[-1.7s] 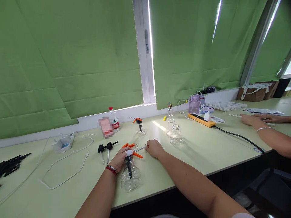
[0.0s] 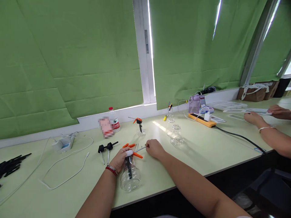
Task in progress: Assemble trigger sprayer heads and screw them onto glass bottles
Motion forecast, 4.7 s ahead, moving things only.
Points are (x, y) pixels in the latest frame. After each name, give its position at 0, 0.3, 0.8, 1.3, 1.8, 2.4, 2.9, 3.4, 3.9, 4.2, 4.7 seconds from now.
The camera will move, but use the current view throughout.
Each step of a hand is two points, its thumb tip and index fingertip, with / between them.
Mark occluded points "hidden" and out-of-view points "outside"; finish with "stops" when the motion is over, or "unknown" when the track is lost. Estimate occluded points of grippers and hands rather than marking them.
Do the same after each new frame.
black sprayer head with orange trigger: (129, 156) (129, 156) (128, 154) (123, 149) stops
clear glass bottle: (130, 177) (131, 178) (131, 175) (138, 149) (140, 146) stops
black dip tube: (130, 173) (130, 173) (130, 170) (136, 149) (137, 147) (136, 146) stops
left hand: (134, 152)/(134, 152) (134, 151)/(134, 152) (131, 148)/(131, 149) (123, 141)/(122, 145) (126, 142)/(128, 148) (123, 141)/(126, 149) stops
right hand: (149, 148)/(147, 149) (149, 149)/(146, 150) (146, 144)/(147, 146) (141, 143)/(140, 146) (143, 147)/(140, 137) (145, 152)/(141, 135) (144, 144)/(142, 135) (143, 146)/(141, 137) (143, 152)/(141, 135) (142, 148)/(140, 137) (143, 151)/(140, 137)

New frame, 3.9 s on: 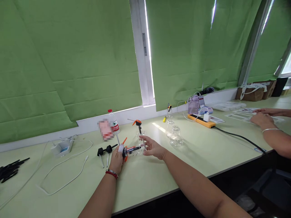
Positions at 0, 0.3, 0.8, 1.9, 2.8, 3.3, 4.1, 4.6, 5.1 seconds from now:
black sprayer head with orange trigger: (123, 152) (122, 152) (122, 152) (116, 150) (118, 150) stops
clear glass bottle: (140, 148) (139, 148) (139, 148) (144, 140) (178, 151) (175, 150) (174, 146) (169, 143) (172, 137)
black dip tube: (135, 148) (134, 149) (134, 148) (127, 143) (130, 143) stops
left hand: (123, 144)/(126, 151) (123, 145)/(126, 151) (123, 145)/(125, 152) (114, 145)/(117, 150) (117, 145)/(120, 150) stops
right hand: (143, 154)/(140, 138) (141, 151)/(139, 140) (142, 153)/(140, 139) (148, 149)/(146, 132) (176, 160)/(179, 144) (174, 160)/(176, 145) (181, 162)/(182, 158) (175, 162)/(168, 156) (173, 155)/(168, 146)

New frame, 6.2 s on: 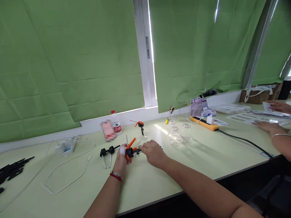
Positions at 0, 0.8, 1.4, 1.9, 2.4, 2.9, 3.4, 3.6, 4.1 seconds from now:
black sprayer head with orange trigger: (129, 152) (135, 155) (136, 157) stops
black dip tube: (139, 150) (144, 153) stops
left hand: (124, 145)/(130, 146) (141, 155)/(139, 155) (141, 157)/(136, 158) (142, 158)/(136, 159) (142, 156)/(136, 159) stops
right hand: (145, 151)/(139, 149) (145, 150)/(146, 155) (147, 156)/(142, 153) stops

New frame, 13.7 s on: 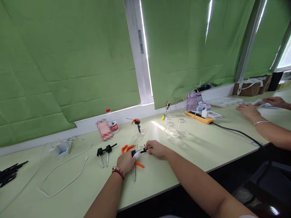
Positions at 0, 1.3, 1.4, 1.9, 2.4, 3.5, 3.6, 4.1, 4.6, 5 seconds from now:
black sprayer head with orange trigger: (135, 154) (135, 155) (135, 155) (135, 155) (135, 156) (138, 155) (139, 154) (139, 157) (144, 167) (145, 170)
black dip tube: (144, 151) (153, 142) stops
left hand: (138, 152)/(133, 158) (139, 152)/(133, 159) (139, 152)/(133, 159) (139, 153)/(133, 159) (140, 155)/(133, 159) (144, 158)/(138, 154) (143, 156)/(139, 156) (144, 162)/(146, 157) (147, 177)/(147, 173) (146, 181)/(147, 175)
right hand: (148, 151)/(146, 150) (158, 141)/(158, 142) (159, 141)/(159, 141) (152, 152)/(153, 149) (149, 147)/(150, 148) (142, 154)/(148, 158) (142, 153)/(148, 158) (142, 159)/(145, 157) (142, 157)/(146, 158) (140, 149)/(141, 151)

